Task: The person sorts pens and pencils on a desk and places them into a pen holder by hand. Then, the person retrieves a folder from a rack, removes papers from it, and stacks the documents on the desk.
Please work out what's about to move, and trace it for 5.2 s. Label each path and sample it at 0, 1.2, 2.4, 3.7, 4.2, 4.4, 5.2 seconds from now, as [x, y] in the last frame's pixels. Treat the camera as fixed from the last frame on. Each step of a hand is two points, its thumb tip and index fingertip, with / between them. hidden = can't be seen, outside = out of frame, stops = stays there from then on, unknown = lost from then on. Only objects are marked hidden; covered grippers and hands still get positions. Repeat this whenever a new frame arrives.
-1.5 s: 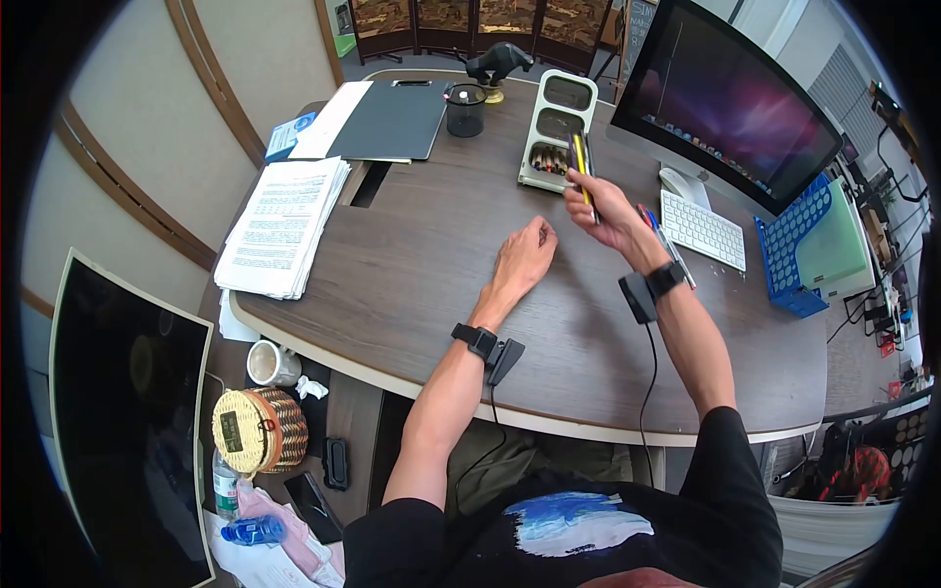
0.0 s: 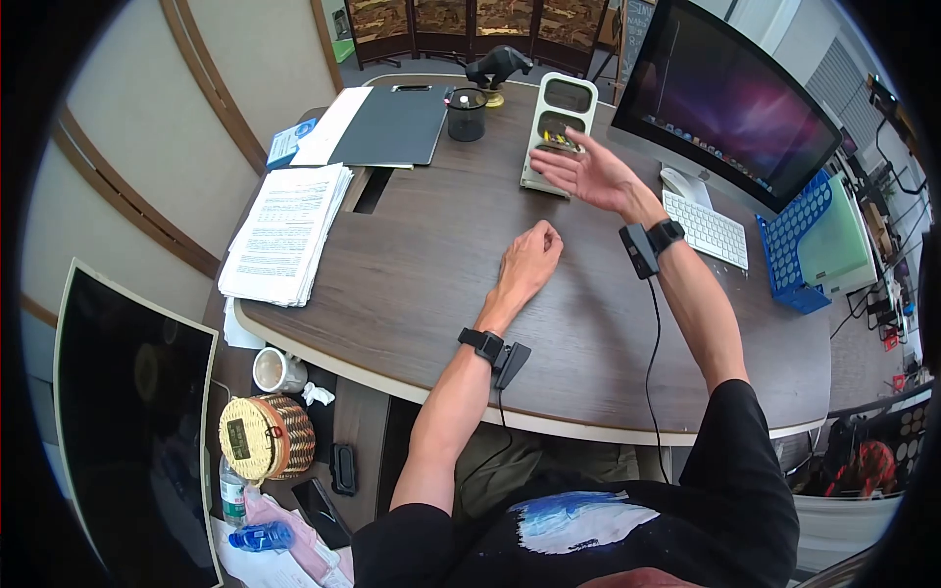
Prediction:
bunch of red, blue and black pens: hidden [657, 254] [677, 257] [661, 250] [652, 236] [634, 216] [569, 121]
right hand: [569, 132]/[545, 149] [648, 261]/[661, 236] [655, 252]/[660, 252] [635, 252]/[642, 250] [627, 242]/[631, 244] [614, 208]/[614, 212] [553, 97]/[549, 103]

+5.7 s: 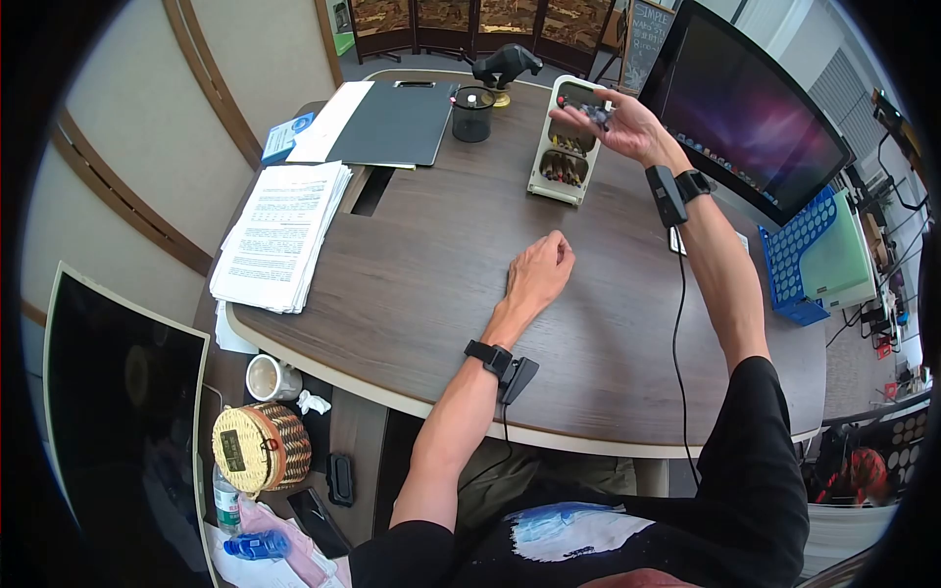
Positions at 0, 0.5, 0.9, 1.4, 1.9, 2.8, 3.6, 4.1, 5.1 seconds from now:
left hand: [568, 251]/[560, 253] [568, 251]/[560, 252] [568, 250]/[560, 252] [568, 248]/[561, 251] [575, 240]/[563, 258] [618, 127]/[606, 108] [747, 174]/[734, 174] [891, 442]/[886, 406] [782, 372]/[794, 368]
right hand: [592, 87]/[563, 102] [600, 93]/[573, 115] [616, 111]/[582, 130] [671, 268]/[668, 285] [669, 285]/[687, 302] [672, 283]/[689, 301] [671, 283]/[686, 301] stops

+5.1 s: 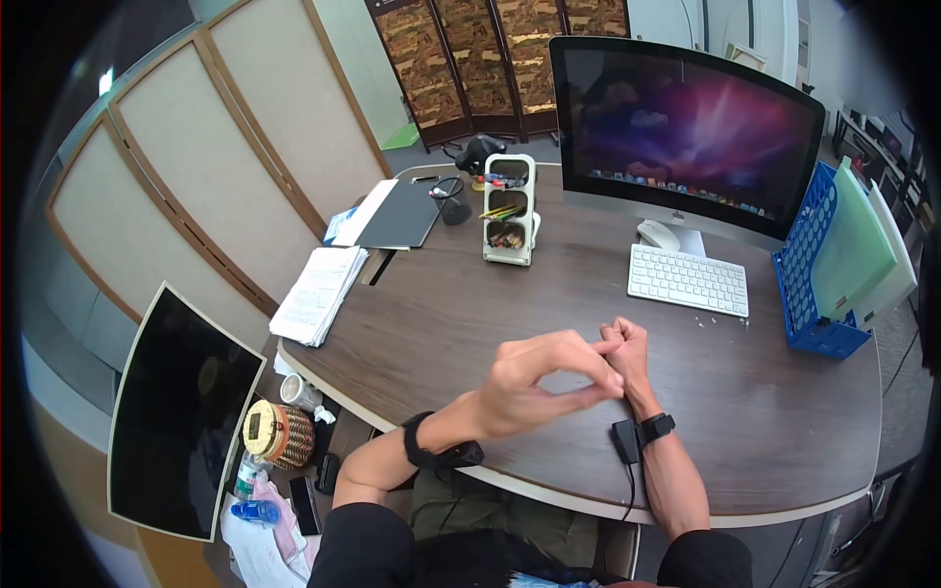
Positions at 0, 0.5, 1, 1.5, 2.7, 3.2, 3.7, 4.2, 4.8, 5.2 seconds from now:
left hand: [603, 394]/[602, 386] [571, 312]/[570, 317] [558, 316]/[549, 328] [553, 324]/[531, 325] [552, 323]/[533, 324] [553, 327]/[534, 327] [553, 328]/[534, 328] [554, 323]/[540, 321] [516, 265]/[499, 234] [519, 252]/[503, 232]

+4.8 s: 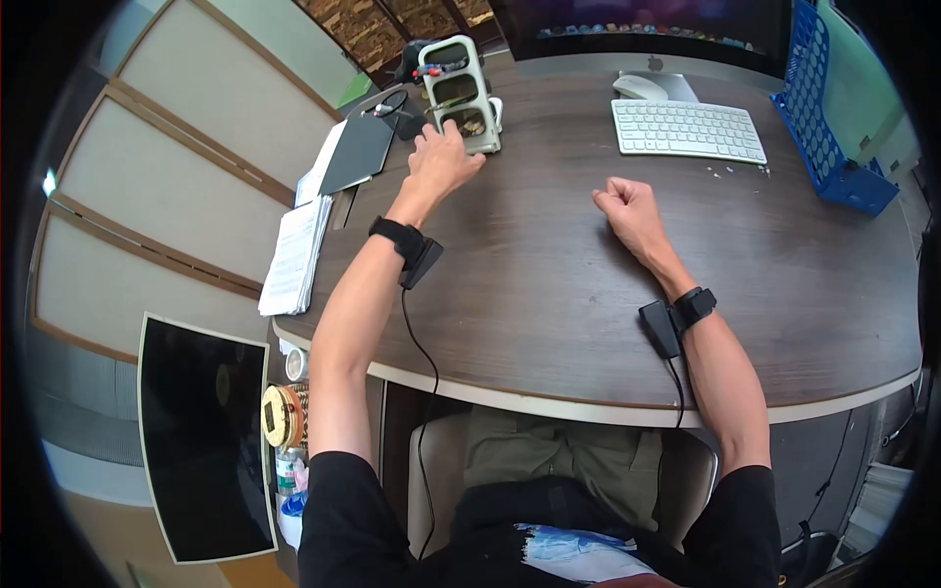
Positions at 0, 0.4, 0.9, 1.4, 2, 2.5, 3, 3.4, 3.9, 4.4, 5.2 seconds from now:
bunch of wooden colored pencils: [469, 126] hidden hidden hidden hidden [453, 127] [443, 163] [544, 238] [556, 249] [560, 239] [552, 234]
left hand: [478, 150]/[450, 124] [481, 138]/[458, 123] [468, 137]/[455, 134] [464, 150]/[459, 145] [465, 151]/[458, 146] [459, 141]/[447, 136] [430, 187]/[427, 187] [512, 259]/[516, 236] [525, 282]/[529, 231] [556, 270]/[553, 207] [559, 232]/[545, 208]
right hand: [595, 194]/[624, 211] [596, 195]/[623, 211] [595, 194]/[624, 210] [593, 195]/[623, 211] [594, 196]/[623, 212] [595, 193]/[622, 208] [597, 195]/[625, 211] [614, 182]/[637, 205] stops

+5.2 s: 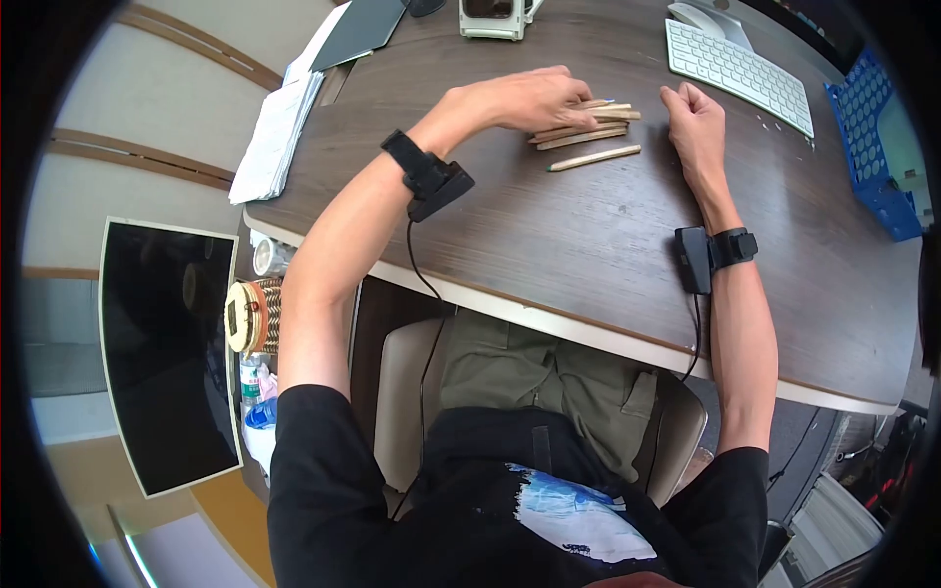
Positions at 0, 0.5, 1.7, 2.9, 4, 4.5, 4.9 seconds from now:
bunch of wooden colored pencils: [585, 128] [594, 125] [584, 112] [568, 105] [565, 99] [588, 117] [592, 124]
left hand: [599, 124]/[581, 99] [589, 165]/[594, 93] [597, 132]/[586, 79] [589, 104]/[568, 67] [581, 100]/[556, 68] [596, 143]/[592, 87] [595, 153]/[601, 96]

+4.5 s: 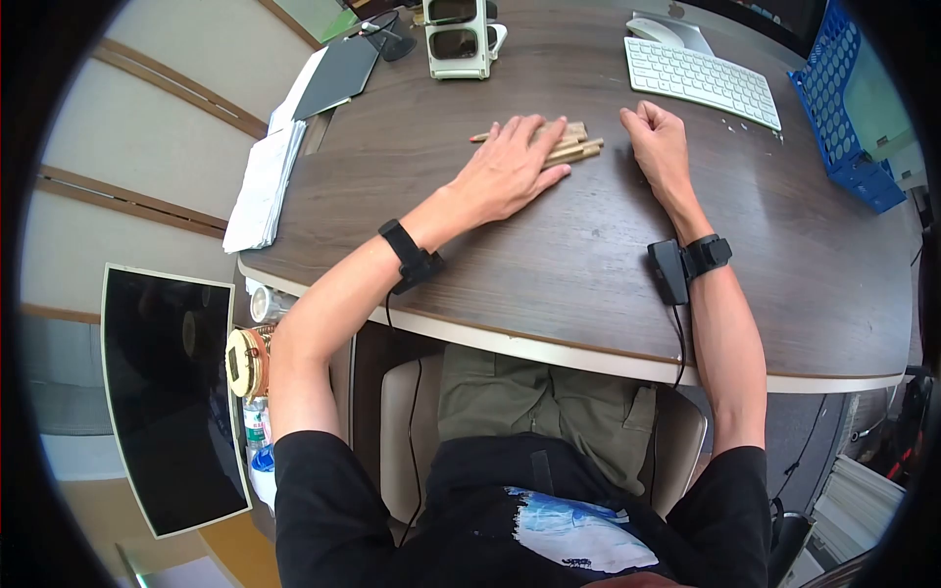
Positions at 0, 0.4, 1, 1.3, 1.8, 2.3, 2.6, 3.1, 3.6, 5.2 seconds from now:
bunch of wooden colored pencils: [556, 147] [560, 154] [549, 162] [555, 159] [572, 163] [559, 165] stops
left hand: [565, 172]/[557, 118] [564, 183]/[565, 126] [553, 203]/[537, 130] [567, 195]/[545, 122] [577, 190]/[569, 130] [571, 195]/[577, 132] [572, 196]/[570, 129] [510, 110]/[521, 108] [478, 102]/[488, 112] [485, 111]/[496, 111]
right hand: [624, 113]/[647, 139] [624, 113]/[646, 139] [623, 111]/[645, 138] [589, 123]/[591, 115] [567, 154]/[564, 130] [560, 173]/[560, 130] [554, 172]/[558, 130] [572, 140]/[571, 115] [607, 101]/[589, 102] outside

